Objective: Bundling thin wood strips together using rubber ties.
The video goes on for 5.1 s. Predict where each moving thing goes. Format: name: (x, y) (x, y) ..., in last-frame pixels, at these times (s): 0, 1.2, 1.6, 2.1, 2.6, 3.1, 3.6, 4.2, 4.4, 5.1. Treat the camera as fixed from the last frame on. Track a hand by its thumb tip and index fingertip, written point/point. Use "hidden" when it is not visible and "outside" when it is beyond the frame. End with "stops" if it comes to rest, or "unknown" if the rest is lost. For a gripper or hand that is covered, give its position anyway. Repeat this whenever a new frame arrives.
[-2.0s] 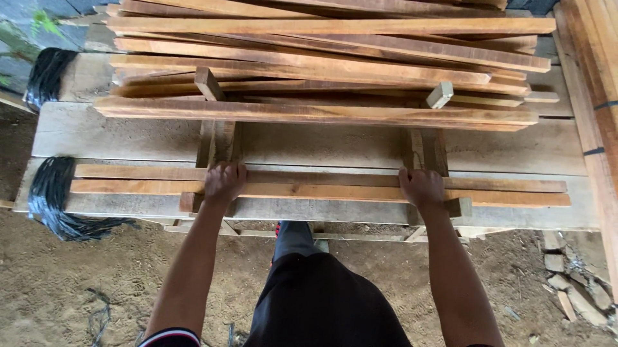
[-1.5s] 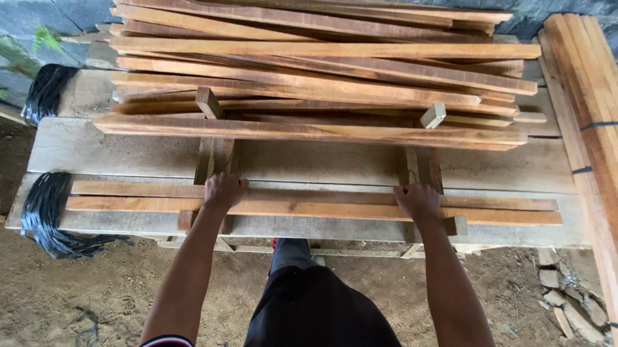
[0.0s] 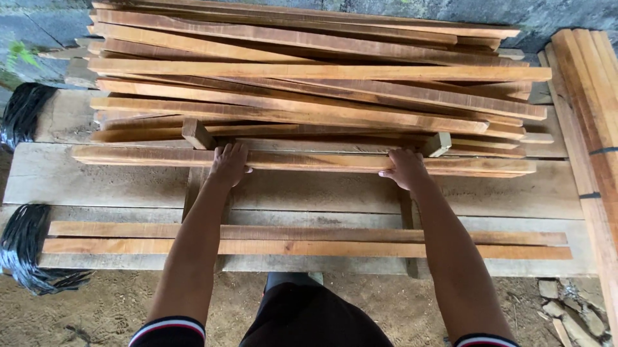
stack of thin wood strips: (305, 161) (304, 211) (305, 218) (308, 223) (311, 224) (308, 224) (306, 228) (311, 232) (301, 235) (273, 241)
left hand: (247, 169)/(244, 155) (245, 206)/(239, 207) (242, 213)/(238, 214) (280, 220)/(273, 221) (315, 223)/(309, 225) (315, 219)/(311, 222) (313, 230)/(308, 221) (160, 216)/(157, 211) (154, 218)/(154, 215) (145, 220)/(144, 217)
right hand: (383, 174)/(390, 159) (391, 202)/(393, 206) (396, 213)/(394, 212) (367, 221)/(371, 225) (327, 220)/(333, 222) (331, 220)/(338, 225) (333, 224)/(338, 223) (296, 223)/(311, 220) (254, 222)/(269, 219) (242, 225)/(254, 221)

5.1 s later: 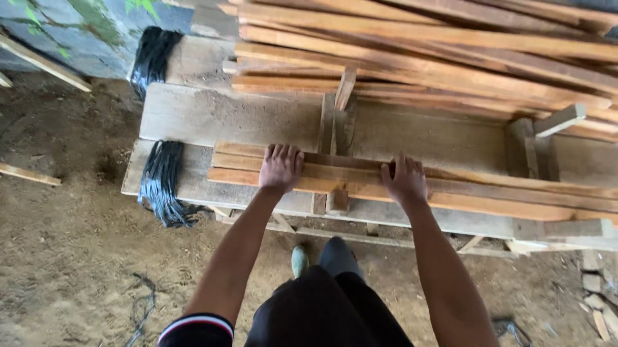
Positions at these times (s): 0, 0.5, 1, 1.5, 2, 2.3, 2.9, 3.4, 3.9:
left hand: (300, 153)/(296, 152) (300, 152)/(296, 153) (300, 156)/(296, 153) (297, 156)/(287, 153) (295, 165)/(290, 143) (193, 128)/(208, 111) (230, 148)/(231, 128) (250, 151)/(248, 141) (248, 150)/(247, 140)
right hand: (385, 167)/(396, 165) (384, 166)/(395, 165) (386, 168)/(396, 168) (378, 165)/(387, 168) (332, 155)/(346, 152) (333, 157)/(348, 153) (334, 157)/(344, 154) (330, 165)/(338, 167) (272, 156)/(288, 146)

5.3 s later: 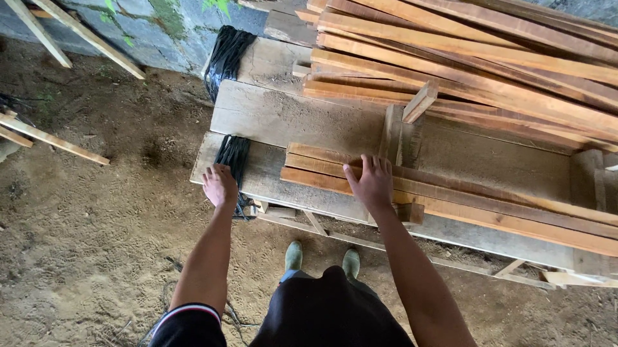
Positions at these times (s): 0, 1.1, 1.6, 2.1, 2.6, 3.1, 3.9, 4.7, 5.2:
black rubber tie: hidden (254, 129) (313, 139) (376, 173) (490, 195) (525, 213) (517, 179) (521, 177) (475, 178)
left hand: (227, 168)/(224, 170) (250, 122)/(252, 125) (312, 132)/(309, 115) (337, 148)/(338, 135) (443, 174)/(451, 172) (506, 204)/(500, 196) (490, 188)/(477, 179) (499, 207)/(506, 194) (494, 215)/(497, 214)
right hand: (347, 167)/(363, 157) (345, 166)/(359, 155) (335, 168)/(331, 167) (438, 209)/(435, 209) (561, 237)/(564, 229) (521, 222)/(536, 195) (527, 186)/(524, 182) (518, 182)/(519, 181) (476, 181)/(473, 177)

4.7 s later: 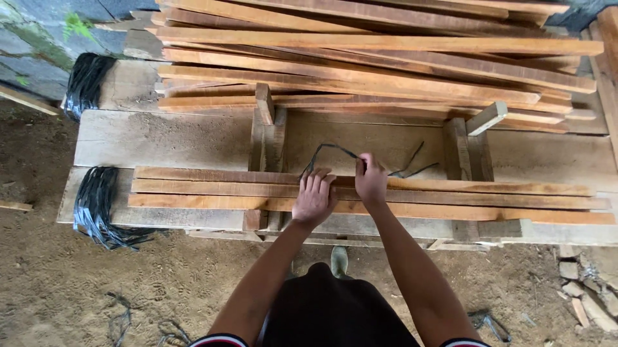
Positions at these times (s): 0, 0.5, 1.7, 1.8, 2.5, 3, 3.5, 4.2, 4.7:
black rubber tie: (353, 155) (338, 161) (328, 170) (326, 170) (304, 221) (313, 209) (299, 191) (296, 168) (292, 173)
left hand: (334, 188)/(335, 175) (334, 196)/(338, 194) (315, 220)/(319, 210) (311, 221)/(317, 213) (302, 219)/(313, 216) (306, 229)/(314, 218) (289, 186)/(296, 176) (294, 187)/(292, 184) (292, 166)/(285, 168)
right hand: (358, 159)/(360, 159) (338, 163)/(338, 160) (334, 173)/(337, 177) (334, 172)/(334, 173) (324, 180)/(323, 174) (329, 191)/(322, 178) (314, 177)/(314, 177) (301, 136)/(303, 135) (299, 159)/(299, 157)

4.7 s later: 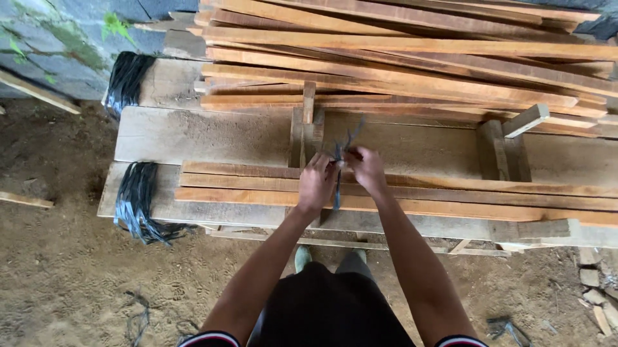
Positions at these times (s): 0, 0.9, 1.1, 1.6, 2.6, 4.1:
black rubber tie: (338, 169) (345, 158) (346, 156) (344, 156) (346, 159) (336, 174)
left hand: (343, 161)/(334, 164) (350, 157)/(343, 158) (348, 152)/(343, 151) (348, 155)/(341, 151) (348, 156)/(347, 154) (333, 162)/(338, 175)
right hand: (342, 156)/(342, 154) (348, 154)/(350, 153) (349, 155)/(352, 154) (351, 153)/(354, 153) (347, 157)/(347, 154) (343, 167)/(344, 168)

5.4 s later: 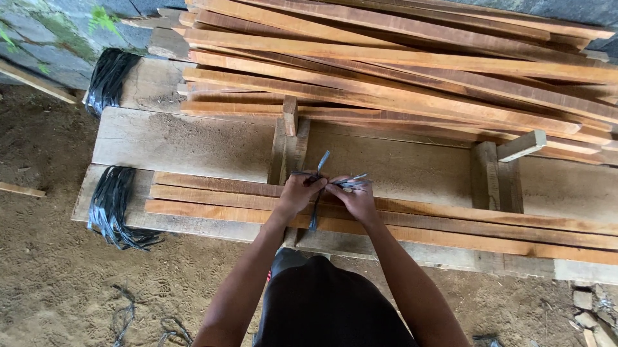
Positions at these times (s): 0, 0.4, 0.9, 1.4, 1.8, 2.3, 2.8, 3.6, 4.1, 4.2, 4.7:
black rubber tie: (322, 187) (320, 189) (320, 187) (326, 187) (327, 189) (327, 187) (327, 188) (313, 187) (308, 188) (305, 187) (311, 197)
left hand: (328, 177)/(324, 178) (324, 176)/(320, 184) (322, 177)/(316, 177) (328, 178)/(326, 178) (332, 174)/(316, 187) (324, 176)/(321, 187) (323, 178)/(320, 187) (312, 176)/(303, 185) (296, 175)/(295, 185) (292, 169)/(290, 182) (309, 179)/(302, 184)
right hand: (326, 188)/(329, 184) (328, 191)/(328, 180) (325, 190)/(324, 183) (334, 183)/(337, 182) (333, 182)/(335, 180) (333, 186)/(335, 178) (333, 177)/(335, 182) (317, 175)/(322, 174) (318, 179)/(324, 181) (317, 183)/(322, 183) (326, 180)/(325, 182)

